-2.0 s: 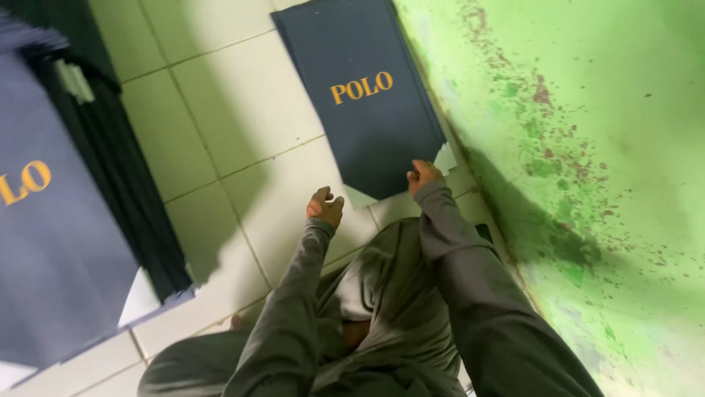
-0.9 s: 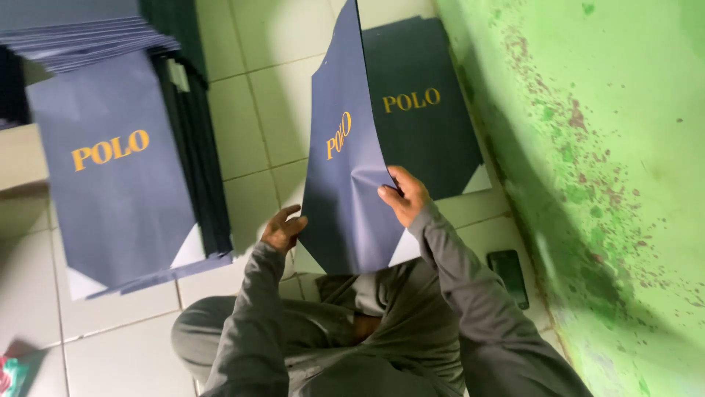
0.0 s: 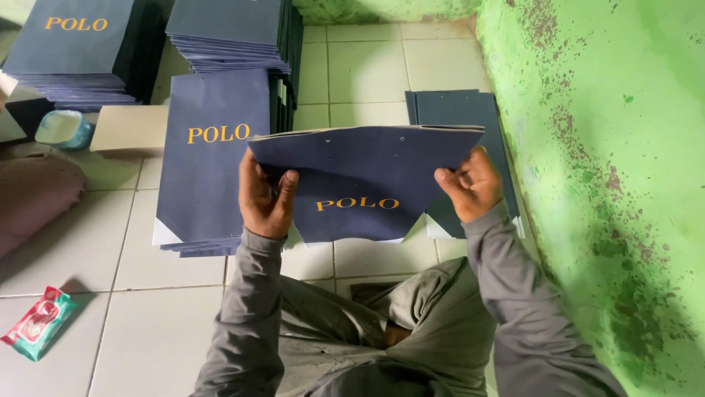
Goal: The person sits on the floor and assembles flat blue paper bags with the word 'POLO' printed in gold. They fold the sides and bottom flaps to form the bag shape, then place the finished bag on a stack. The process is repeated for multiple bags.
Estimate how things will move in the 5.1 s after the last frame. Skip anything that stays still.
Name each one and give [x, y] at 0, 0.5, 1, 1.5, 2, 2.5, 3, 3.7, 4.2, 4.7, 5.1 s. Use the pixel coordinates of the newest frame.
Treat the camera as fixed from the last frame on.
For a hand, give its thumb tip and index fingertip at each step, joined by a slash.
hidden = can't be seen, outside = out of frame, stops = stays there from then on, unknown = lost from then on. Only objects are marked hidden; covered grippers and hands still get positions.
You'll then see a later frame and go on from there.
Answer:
navy blue POLO paper bag: [361, 182] [361, 195] [358, 199] [370, 195] [387, 206] [364, 204] [371, 186] [380, 183] [376, 169] [374, 181] [376, 184]
left hand: [294, 170]/[258, 137] [321, 176]/[333, 160] [331, 181]/[346, 153] [354, 215]/[352, 213] [354, 243]/[346, 247] [313, 246]/[293, 231] [281, 250]/[272, 238] [311, 210]/[291, 204] [305, 202]/[301, 199] [311, 185]/[304, 190] [310, 209]/[291, 213]
right hand: [441, 170]/[452, 163] [423, 170]/[408, 161] [403, 185]/[385, 168] [393, 249]/[383, 236] [414, 237]/[422, 220] [456, 232]/[462, 232] [491, 209]/[493, 209] [460, 202]/[457, 181] [450, 184]/[427, 174] [468, 186]/[446, 174] [463, 192]/[462, 202]

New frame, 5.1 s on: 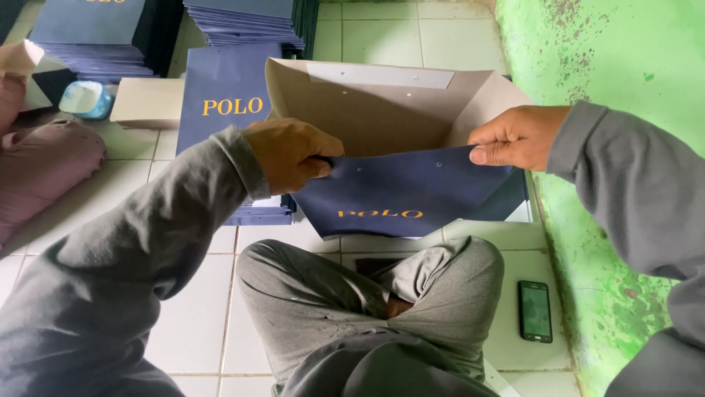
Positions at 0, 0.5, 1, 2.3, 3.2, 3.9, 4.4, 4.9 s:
navy blue POLO paper bag: [388, 152] [386, 153] [378, 159] [388, 143] [395, 152] [384, 146] [381, 146] [374, 142]
left hand: [322, 166]/[305, 167] [314, 164]/[289, 168] [301, 169]/[302, 172] [383, 199]/[372, 147] [294, 186]/[321, 150] [348, 219]/[337, 152] [358, 187]/[356, 189] [341, 181]/[340, 197]
right hand: [473, 155]/[472, 168] [492, 156]/[465, 153] [497, 166]/[453, 154] [454, 208]/[441, 138] [437, 191]/[432, 148] [433, 198]/[424, 153] [410, 195]/[404, 181] [438, 189]/[427, 188]

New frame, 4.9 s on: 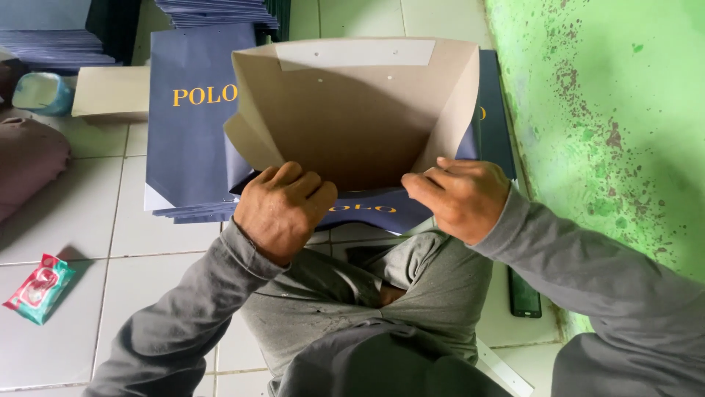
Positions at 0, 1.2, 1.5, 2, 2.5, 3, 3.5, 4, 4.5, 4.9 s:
navy blue POLO paper bag: [352, 138] [359, 154] [358, 162] [348, 132] [370, 127] [385, 144] [380, 164] [368, 164] [371, 157] [373, 157]
left hand: [319, 184]/[319, 200] [350, 219]/[359, 214] [292, 198]/[310, 210] [268, 111]/[280, 113] [335, 138]/[323, 141] [307, 133]/[293, 136] [299, 159]/[261, 179] [247, 151]/[283, 140] [325, 203]/[299, 141] [326, 185]/[306, 156]
right hand: [423, 184]/[412, 184] [404, 42]/[405, 16] [412, 67]/[371, 62] [455, 103]/[460, 119] [434, 172]/[407, 153] [490, 150]/[469, 134] [478, 169]/[513, 173] [492, 148]/[465, 131] [493, 150]/[473, 148] [468, 181]/[461, 158]

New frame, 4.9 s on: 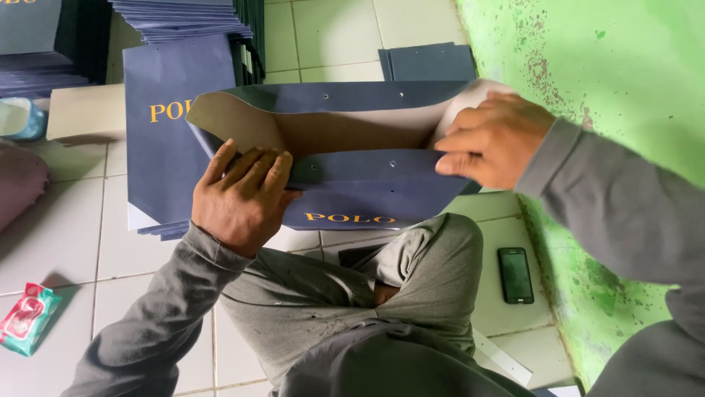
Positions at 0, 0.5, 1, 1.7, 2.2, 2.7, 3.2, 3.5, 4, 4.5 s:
navy blue POLO paper bag: [350, 154] [347, 145] [354, 136] [314, 155] [338, 155] [364, 127] [368, 122] [382, 125] [366, 121] [356, 128]
left hand: [305, 185]/[283, 158] [324, 195]/[315, 182] [336, 187]/[324, 195] [357, 205]/[371, 203] [397, 234]/[397, 219] [319, 194]/[301, 169] [350, 196]/[346, 151] [357, 195]/[358, 153] [350, 188]/[347, 152] [338, 198]/[337, 192]
right hand: [446, 171]/[438, 150] [414, 181]/[410, 176] [375, 191]/[388, 185] [409, 117]/[398, 108] [390, 105]/[389, 85] [456, 114]/[453, 76] [456, 122]/[441, 124] [462, 125]/[444, 120] [415, 203]/[417, 151] [405, 192]/[402, 177]

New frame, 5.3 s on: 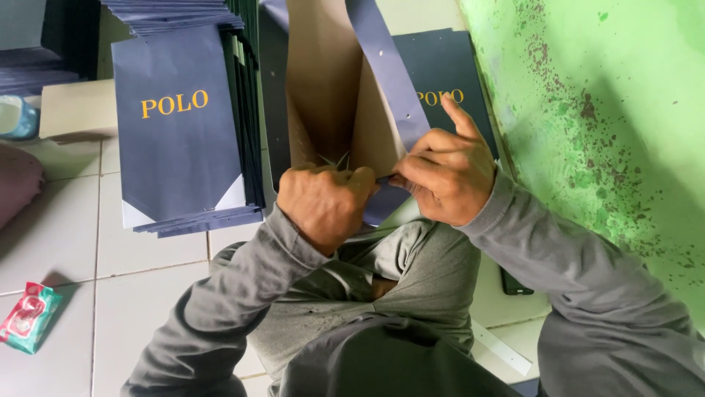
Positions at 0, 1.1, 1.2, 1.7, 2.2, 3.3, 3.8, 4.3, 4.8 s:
navy blue POLO paper bag: [342, 116] [373, 117] [375, 116] [349, 103] [327, 125] [341, 119] [337, 125] [338, 130] [330, 114]
left hand: [363, 179]/[356, 193] [323, 176]/[319, 179] [318, 176]/[315, 170] [338, 165]/[349, 166] [219, 141]/[250, 136] [302, 187]/[312, 199] [320, 198]/[286, 179] [329, 195]/[327, 195] [360, 188]/[349, 199]
right hand: [386, 177]/[401, 175] [399, 182]/[394, 152] [402, 186]/[406, 163] [394, 183]/[399, 169] [400, 131]/[419, 137] [451, 101]/[449, 62] [445, 162]/[422, 152] [408, 191]/[416, 194] [381, 178]/[381, 179]

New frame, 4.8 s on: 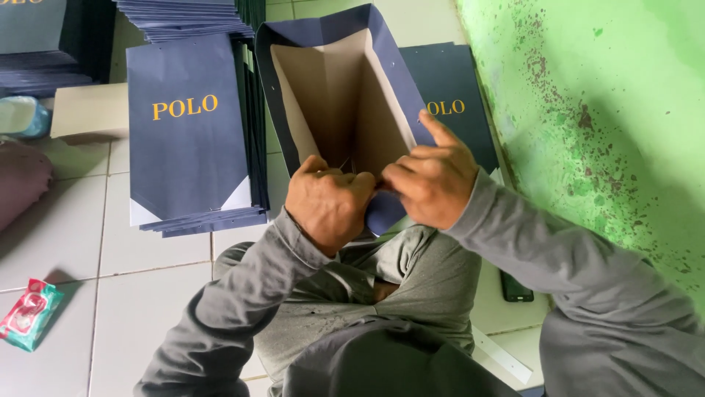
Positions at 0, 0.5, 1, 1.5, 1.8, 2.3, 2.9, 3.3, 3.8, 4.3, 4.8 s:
navy blue POLO paper bag: [344, 116] [348, 121] [347, 114] [341, 119] [326, 114] [319, 125] [348, 162] [354, 178] [354, 188] [363, 196] [356, 197]
left hand: [371, 186]/[360, 197] [355, 194]/[322, 188] [333, 188]/[324, 165] [347, 188]/[319, 161] [365, 196]/[355, 179] [362, 231]/[374, 201] [288, 185]/[210, 139] [302, 193]/[289, 178] [289, 177]/[285, 161] [331, 169]/[320, 182] [305, 179]/[287, 182]
right hand: [390, 178]/[391, 179] [410, 173]/[431, 163] [404, 180]/[415, 147] [393, 165]/[404, 146] [380, 179]/[389, 137] [378, 208]/[376, 183] [461, 148]/[459, 145] [461, 154]/[462, 146] [436, 142]/[441, 124] [377, 166]/[391, 166] [417, 141]/[419, 143]

